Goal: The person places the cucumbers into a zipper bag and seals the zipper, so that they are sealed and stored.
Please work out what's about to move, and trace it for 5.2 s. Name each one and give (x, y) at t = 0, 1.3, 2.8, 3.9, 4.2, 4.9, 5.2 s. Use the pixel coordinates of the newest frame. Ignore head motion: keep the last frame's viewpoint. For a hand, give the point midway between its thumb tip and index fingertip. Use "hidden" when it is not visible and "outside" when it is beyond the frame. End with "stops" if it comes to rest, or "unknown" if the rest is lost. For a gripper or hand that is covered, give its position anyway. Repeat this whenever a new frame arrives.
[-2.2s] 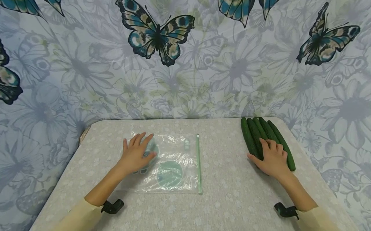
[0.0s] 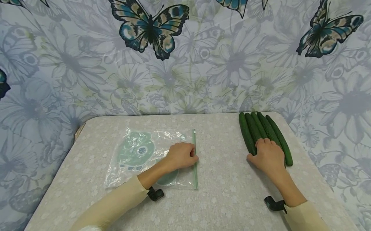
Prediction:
clear zipper bag with green print: (153, 158) (144, 148) (142, 140) stops
slim green cucumber: (246, 133) (249, 132) (250, 129) (229, 137) (224, 138) (215, 141) (210, 140)
left hand: (188, 158) (177, 154) (162, 153) (163, 154) stops
right hand: (250, 152) (251, 144) (254, 136) (237, 143) (232, 143) (225, 144) (220, 143)

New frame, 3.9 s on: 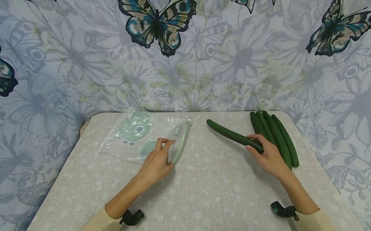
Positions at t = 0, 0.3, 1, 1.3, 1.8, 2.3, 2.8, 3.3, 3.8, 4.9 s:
clear zipper bag with green print: (147, 137) (147, 137) (147, 137) (148, 138) (148, 138) (147, 140) (144, 143) (142, 144) (149, 137) (152, 139)
slim green cucumber: (234, 136) (229, 137) (220, 140) (215, 139) (207, 137) (200, 135) (193, 133) (190, 133) (196, 127) (181, 130)
left hand: (168, 152) (168, 151) (169, 151) (170, 152) (171, 153) (173, 154) (174, 154) (174, 154) (174, 150) (182, 152)
right hand: (242, 142) (237, 143) (230, 143) (225, 142) (215, 139) (208, 136) (201, 134) (197, 134) (202, 131) (189, 132)

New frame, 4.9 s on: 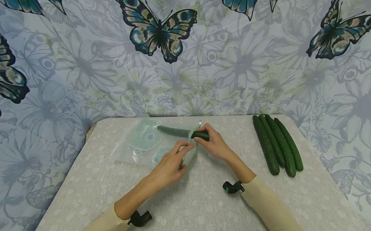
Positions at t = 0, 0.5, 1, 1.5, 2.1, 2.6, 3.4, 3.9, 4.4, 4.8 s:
clear zipper bag with green print: (155, 142) (157, 145) (158, 144) (163, 145) (165, 145) stops
left hand: (185, 155) (185, 157) (187, 158) (191, 158) (193, 160) (193, 161) (193, 162) (191, 162) (190, 160) (189, 160)
right hand: (191, 136) (193, 140) (198, 141) (193, 138) (193, 139) (200, 143) (218, 147) (250, 151) (267, 162) (267, 163)

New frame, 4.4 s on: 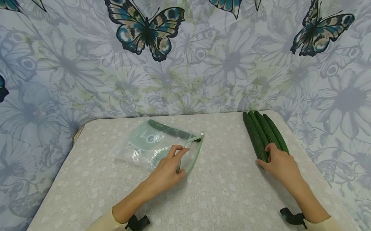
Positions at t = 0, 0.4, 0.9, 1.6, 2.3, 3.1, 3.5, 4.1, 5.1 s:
long thick green cucumber: (255, 138) (255, 139) (256, 138) (263, 129) (266, 130) (262, 138) (257, 145) (246, 151) (227, 149)
right hand: (256, 157) (257, 158) (258, 157) (274, 141) (279, 140) (278, 148) (275, 153) (268, 157) (247, 156)

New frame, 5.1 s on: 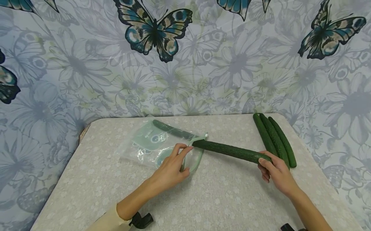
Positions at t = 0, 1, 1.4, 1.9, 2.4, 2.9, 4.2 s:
long thick green cucumber: (232, 151) (215, 147) (207, 145) (197, 144) (193, 143) (189, 142) (183, 139)
right hand: (252, 158) (234, 155) (225, 153) (214, 151) (208, 151) (202, 150) (199, 149)

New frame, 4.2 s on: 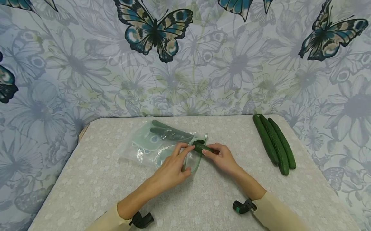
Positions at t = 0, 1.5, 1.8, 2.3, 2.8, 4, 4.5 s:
long thick green cucumber: (183, 140) (172, 137) (170, 136) (166, 136) stops
right hand: (199, 150) (188, 145) (190, 145) (189, 145) (198, 145) (261, 152) (269, 157)

